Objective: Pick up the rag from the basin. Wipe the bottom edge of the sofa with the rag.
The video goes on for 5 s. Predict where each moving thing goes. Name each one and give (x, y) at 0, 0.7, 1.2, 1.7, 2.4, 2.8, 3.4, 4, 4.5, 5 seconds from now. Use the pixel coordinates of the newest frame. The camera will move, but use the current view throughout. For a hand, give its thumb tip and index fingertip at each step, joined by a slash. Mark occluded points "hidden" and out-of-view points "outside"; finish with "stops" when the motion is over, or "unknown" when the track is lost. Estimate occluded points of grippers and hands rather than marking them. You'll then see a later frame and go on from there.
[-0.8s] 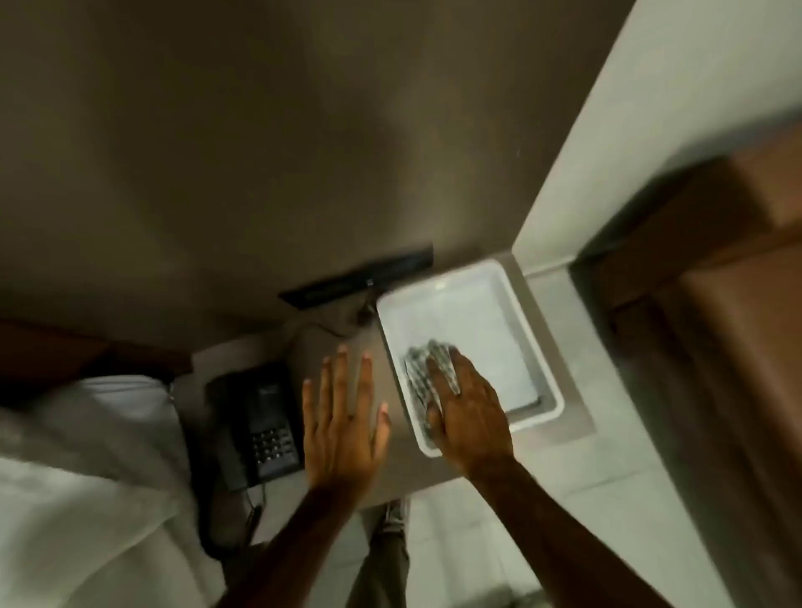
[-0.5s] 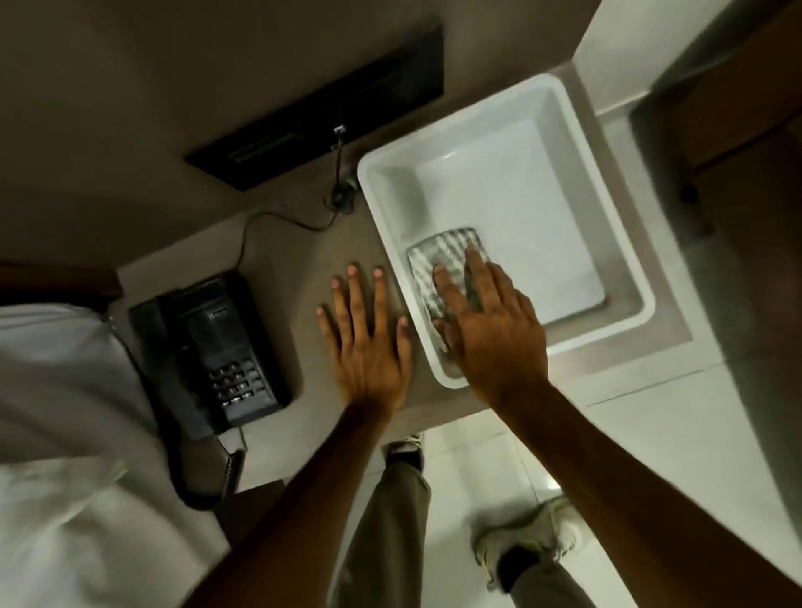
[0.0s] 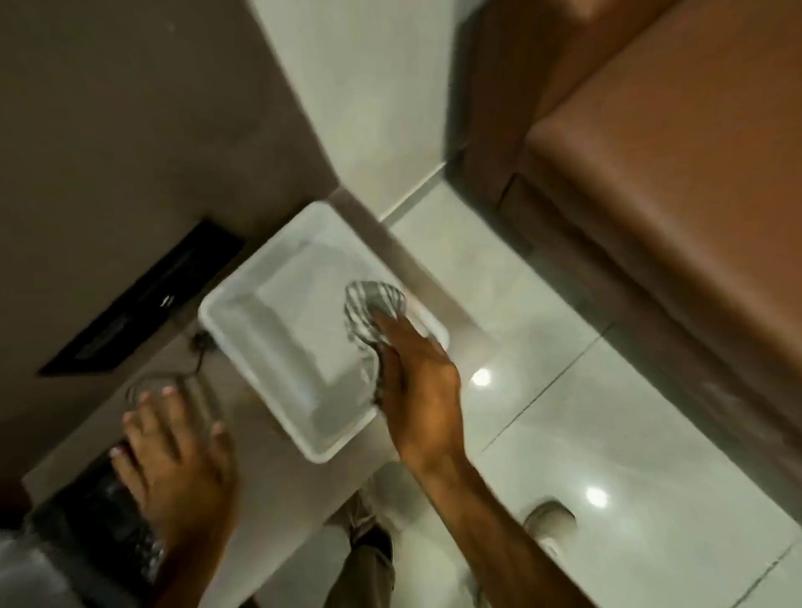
striped grey and white rag: (372, 320) outside (758, 434) (761, 452) (792, 462) outside outside outside outside outside
left hand: (209, 424)/(161, 393) outside outside outside outside outside outside outside outside outside
right hand: (386, 352)/(381, 310) outside (746, 405)/(739, 413) (725, 431)/(723, 442) (779, 449)/(777, 475) outside outside outside outside outside

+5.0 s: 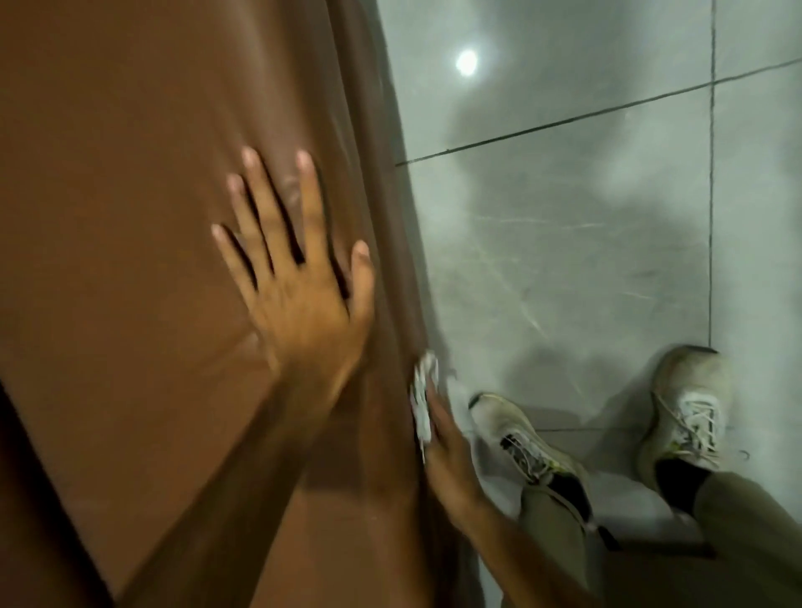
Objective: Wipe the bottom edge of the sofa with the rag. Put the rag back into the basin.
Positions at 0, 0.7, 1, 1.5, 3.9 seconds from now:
striped grey and white rag: (424, 397) (424, 338) (435, 466) (435, 470) outside
left hand: (353, 243)/(290, 172) (375, 354)/(324, 302) (374, 353)/(321, 301) (375, 353)/(324, 299) outside
right hand: (420, 409)/(417, 367) (426, 341)/(430, 313) (438, 463)/(442, 425) (436, 457)/(430, 424) outside

